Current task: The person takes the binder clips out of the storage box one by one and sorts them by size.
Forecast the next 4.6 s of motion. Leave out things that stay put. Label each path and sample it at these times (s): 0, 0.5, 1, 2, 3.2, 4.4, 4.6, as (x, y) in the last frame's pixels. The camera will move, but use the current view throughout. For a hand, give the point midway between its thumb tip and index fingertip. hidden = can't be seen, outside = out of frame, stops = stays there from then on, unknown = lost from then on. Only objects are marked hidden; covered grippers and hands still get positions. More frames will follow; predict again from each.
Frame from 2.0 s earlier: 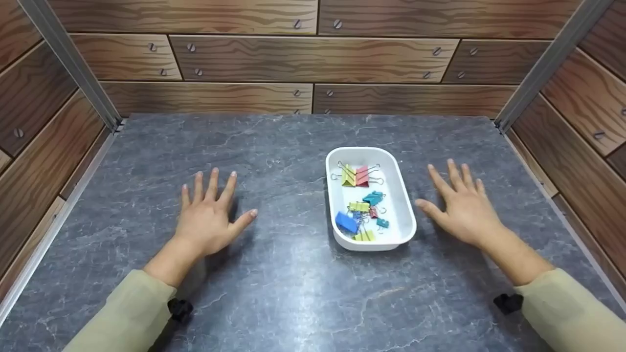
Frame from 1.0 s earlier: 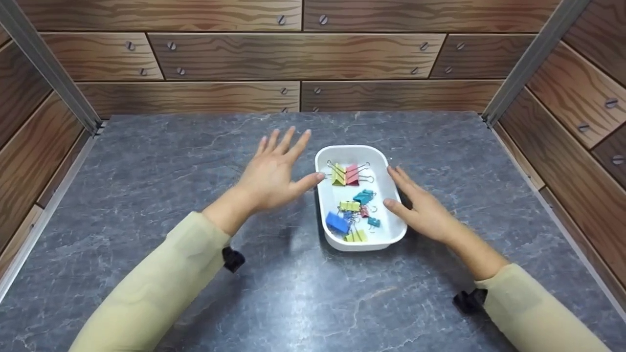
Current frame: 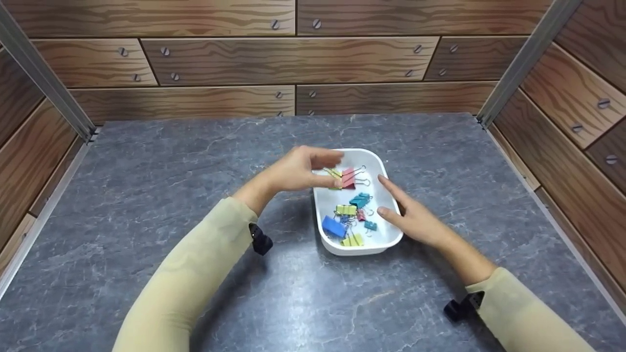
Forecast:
large blue binder clip: (334, 227) (334, 227) (334, 227) (334, 227) (302, 166) (285, 179) (287, 181)
left hand: (351, 174) (353, 205) (351, 216) (350, 220) (314, 153) (296, 162) (297, 164)

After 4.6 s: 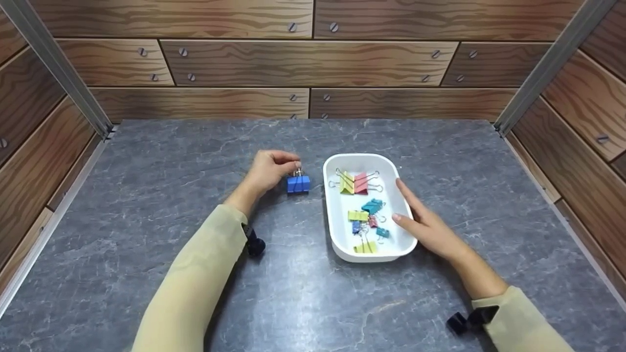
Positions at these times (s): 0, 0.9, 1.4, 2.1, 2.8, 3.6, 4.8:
left hand: (309, 168) (311, 171) (309, 169) (307, 148) (346, 159) (357, 174) (352, 184)

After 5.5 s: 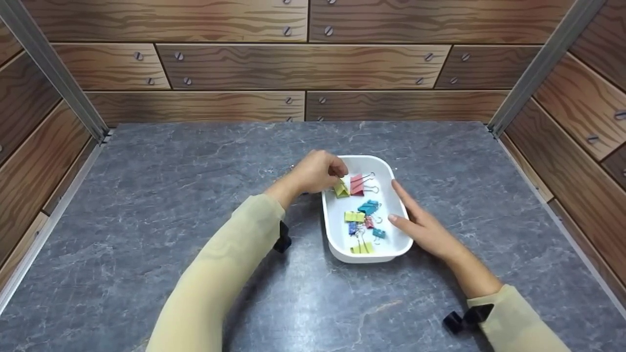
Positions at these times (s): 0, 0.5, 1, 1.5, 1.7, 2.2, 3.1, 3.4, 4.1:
large yellow binder clip: (341, 188) (340, 186) (344, 172) (314, 156) (297, 158) (272, 167) (268, 186) stops
left hand: (351, 183) (348, 180) (353, 161) (325, 141) (307, 141) (282, 150) (279, 171) stops

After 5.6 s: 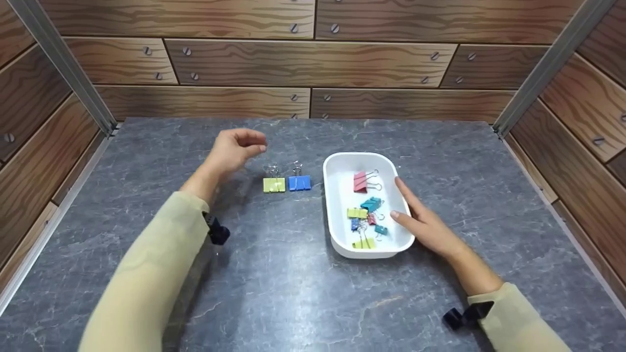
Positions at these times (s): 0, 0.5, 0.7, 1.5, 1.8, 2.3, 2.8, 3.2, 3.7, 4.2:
left hand: (277, 151) (301, 137) (326, 141) (378, 165) (383, 171) (386, 176) (385, 180) stops

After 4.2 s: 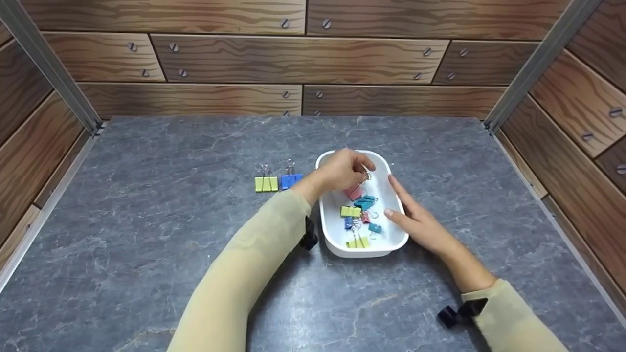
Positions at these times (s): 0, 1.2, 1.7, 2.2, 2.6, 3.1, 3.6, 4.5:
large pink binder clip: (353, 193) (337, 159) (307, 147) (275, 142) (259, 144) (244, 153) (233, 163) (234, 180)
left hand: (377, 179) (355, 144) (324, 132) (293, 127) (276, 129) (260, 138) (249, 148) (248, 165)

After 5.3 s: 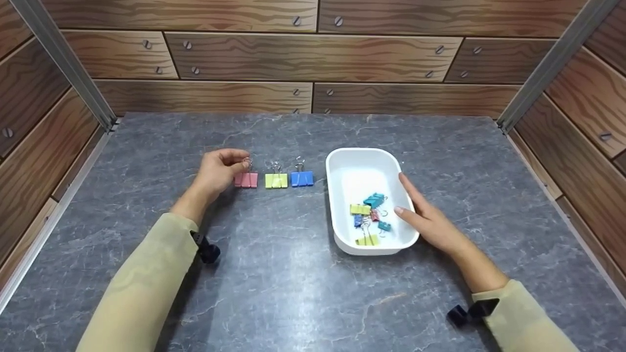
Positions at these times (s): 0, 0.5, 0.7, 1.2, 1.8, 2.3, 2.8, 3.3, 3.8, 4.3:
left hand: (260, 166) (260, 167) (260, 167) (256, 163) (280, 151) (339, 171) (377, 185) (389, 194) (393, 202) (393, 206)

